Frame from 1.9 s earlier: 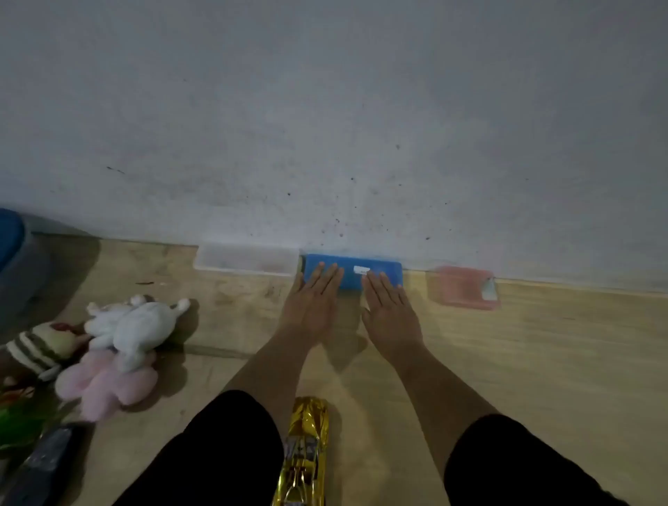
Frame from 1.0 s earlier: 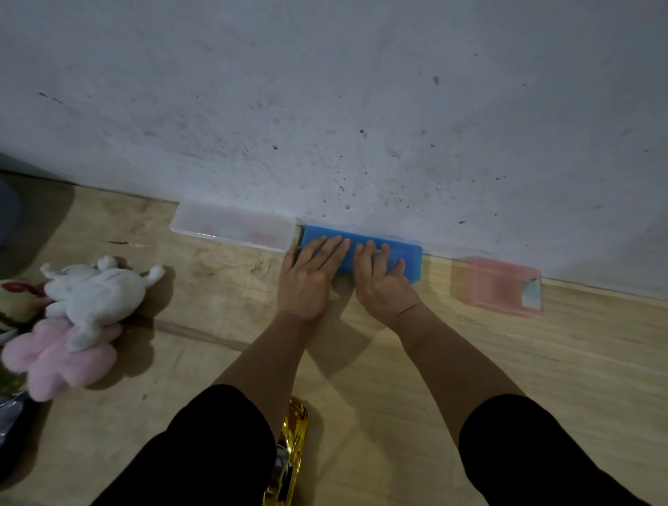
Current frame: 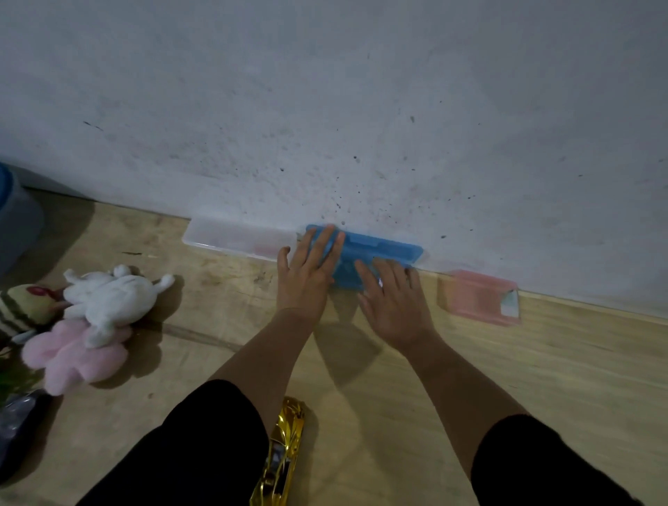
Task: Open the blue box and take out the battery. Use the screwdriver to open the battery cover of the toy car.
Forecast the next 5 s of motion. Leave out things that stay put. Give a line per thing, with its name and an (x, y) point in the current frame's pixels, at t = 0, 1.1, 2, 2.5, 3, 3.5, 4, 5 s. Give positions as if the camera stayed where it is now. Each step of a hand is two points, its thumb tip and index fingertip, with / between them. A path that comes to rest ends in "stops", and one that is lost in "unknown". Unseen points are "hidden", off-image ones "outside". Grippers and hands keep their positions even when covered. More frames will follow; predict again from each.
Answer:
left hand: (326, 283)/(333, 232) (328, 276)/(336, 227) (323, 282)/(335, 232) (318, 295)/(329, 262) (305, 283)/(316, 259) (209, 263)/(220, 229) (212, 262)/(224, 223) (199, 258)/(204, 199)
right hand: (362, 288)/(367, 259) (358, 291)/(368, 256) (343, 303)/(344, 279) (370, 288)/(379, 256) (343, 275)/(351, 256) (241, 267)/(246, 240) (254, 275)/(254, 239) (225, 258)/(237, 232)

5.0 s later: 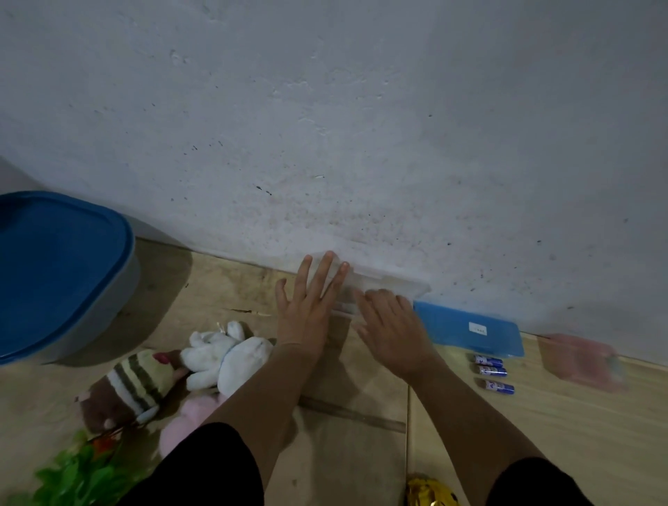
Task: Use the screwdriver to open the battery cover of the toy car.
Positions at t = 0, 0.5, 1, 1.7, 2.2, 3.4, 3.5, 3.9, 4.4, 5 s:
gold toy car: (430, 494) (430, 494) (430, 494) (430, 494) outside outside outside (442, 504) (471, 493) (439, 453)
red and clear screwdriver: hidden hidden hidden (590, 505) outside hidden hidden outside outside outside
black battery cover: hidden hidden hidden hidden hidden hidden hidden outside outside (474, 486)
left hand: (311, 316)/(335, 260) (332, 326)/(335, 263) (322, 312)/(328, 258) (409, 398)/(406, 305) outside outside/(457, 476) outside/(472, 476) outside/(471, 498) outside/(498, 494) outside/(463, 443)
right hand: (356, 321)/(362, 293) (331, 326)/(335, 297) (330, 347)/(337, 315) (475, 380)/(482, 339) outside outside/(515, 498) outside/(514, 502) outside/(506, 485) outside/(570, 468) outside/(525, 455)

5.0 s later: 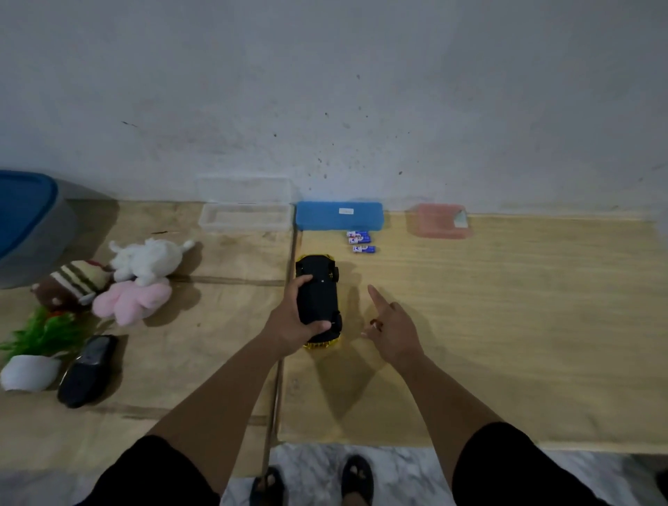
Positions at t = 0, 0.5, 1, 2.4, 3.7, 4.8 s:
gold toy car: (318, 300) (334, 297) (339, 300) (330, 293) stops
red and clear screwdriver: (374, 324) (366, 244) (353, 252) (326, 244) (341, 240) (333, 241)
black battery cover: (319, 299) (334, 300) (332, 304) (321, 296) (331, 294) (327, 297)
left hand: (330, 323)/(312, 276) (345, 325)/(325, 273) (344, 331)/(325, 277) (334, 320)/(313, 272) (340, 315)/(326, 272) (334, 317)/(321, 277)
right hand: (366, 325)/(371, 283) (374, 194)/(379, 195) (362, 202)/(369, 203) (318, 213)/(315, 203) (330, 220)/(333, 207) (321, 224)/(316, 197)

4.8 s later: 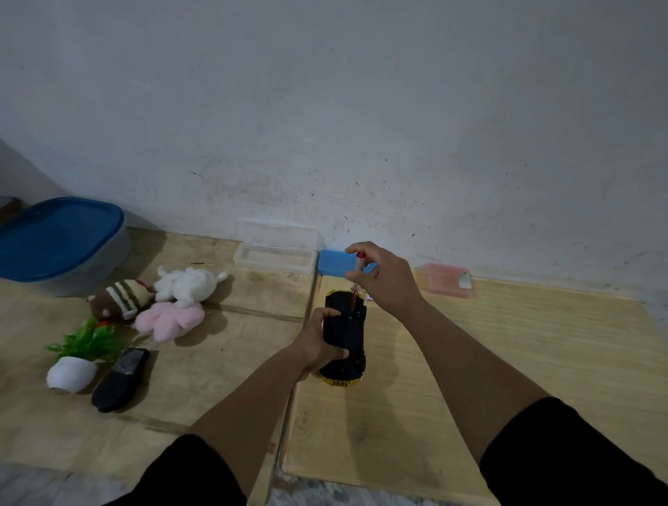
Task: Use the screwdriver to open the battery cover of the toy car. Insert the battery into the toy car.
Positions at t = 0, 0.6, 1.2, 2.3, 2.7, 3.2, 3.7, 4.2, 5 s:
gold toy car: (343, 337) (355, 349) (357, 359) (374, 372) (394, 376) (396, 363) (368, 364) (330, 364) (330, 342)
red and clear screwdriver: (356, 286) hidden hidden (413, 411) stops
black battery cover: (344, 334) (357, 346) (361, 354) (437, 387) (448, 403) (441, 407) stops
blue and white AA battery: hidden hidden hidden (374, 360) (393, 364) (395, 352) (352, 355) (317, 355) (326, 340)
blue and white AA battery: hidden hidden hidden (374, 369) (394, 373) (396, 361) (362, 359) (326, 360) (333, 344)
blue and white AA battery: hidden hidden hidden (374, 379) (394, 383) (398, 370) (370, 364) (335, 365) (340, 351)
left hand: (348, 354)/(339, 317) (358, 366)/(352, 330) (361, 374)/(353, 337) (378, 391)/(370, 343) (400, 393)/(385, 348) (406, 378)/(386, 338) (356, 397)/(353, 312) (311, 385)/(321, 325) (327, 370)/(321, 311)
right hand: (347, 270)/(345, 248) (397, 377)/(414, 339) (372, 343)/(383, 306) (446, 386)/(447, 357) (455, 400)/(449, 378) (421, 363)/(416, 341) (377, 354)/(364, 329) (341, 355)/(332, 331) (337, 329)/(322, 332)

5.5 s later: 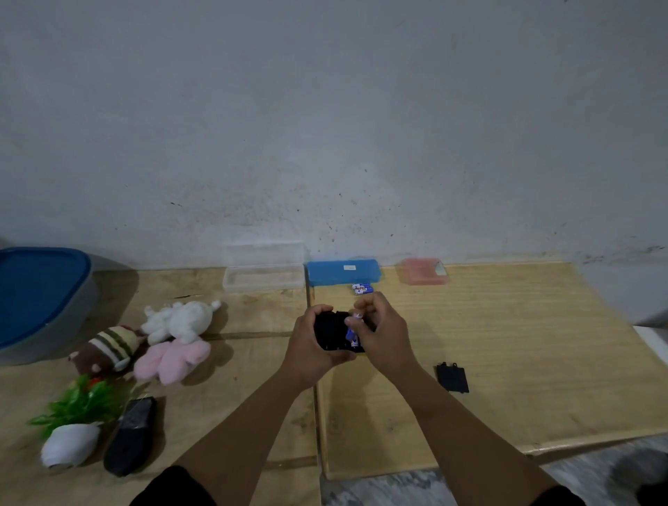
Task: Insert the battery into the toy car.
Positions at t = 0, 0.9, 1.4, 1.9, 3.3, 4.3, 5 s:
gold toy car: (347, 332) (348, 326) (355, 348) (344, 329) (356, 324) (350, 320) (345, 324)
blue and white AA battery: (355, 340) (352, 326) (354, 349) (343, 328) (358, 321) (355, 320) (352, 327)
blue and white AA battery: (362, 339) (359, 321) (362, 354) (353, 329) (368, 313) (378, 321) (365, 334)
left hand: (356, 357)/(332, 309) (355, 354)/(332, 304) (347, 369)/(341, 312) (341, 354)/(323, 303) (356, 346)/(338, 295) (353, 344)/(337, 293) (349, 353)/(335, 298)
right hand: (350, 317)/(355, 308) (351, 326)/(358, 330) (352, 335)/(342, 325) (371, 323)/(362, 314) (358, 289)/(364, 288) (357, 325)/(358, 298) (349, 334)/(347, 288)

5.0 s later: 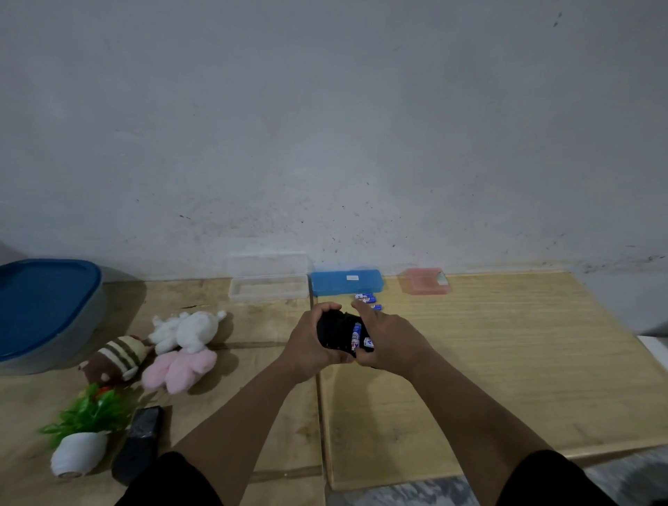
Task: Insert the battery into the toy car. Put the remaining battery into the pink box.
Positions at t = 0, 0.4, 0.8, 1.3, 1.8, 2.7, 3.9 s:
gold toy car: (349, 333) (348, 328) (349, 329) (357, 340) (343, 317) (374, 314) (348, 392)
blue and white AA battery: (368, 342) (372, 343) (377, 344) (392, 319) (379, 321) (413, 318) (390, 400)
left hand: (354, 361)/(339, 308) (350, 356)/(336, 304) (357, 357)/(343, 306) (352, 360)/(342, 310) (344, 333)/(328, 288) (379, 293)/(344, 262) (366, 377)/(334, 348)
right hand: (353, 342)/(350, 298) (362, 347)/(355, 339) (356, 338)/(360, 334) (368, 313)/(362, 302) (359, 341)/(349, 316) (392, 312)/(385, 301) (367, 396)/(364, 382)

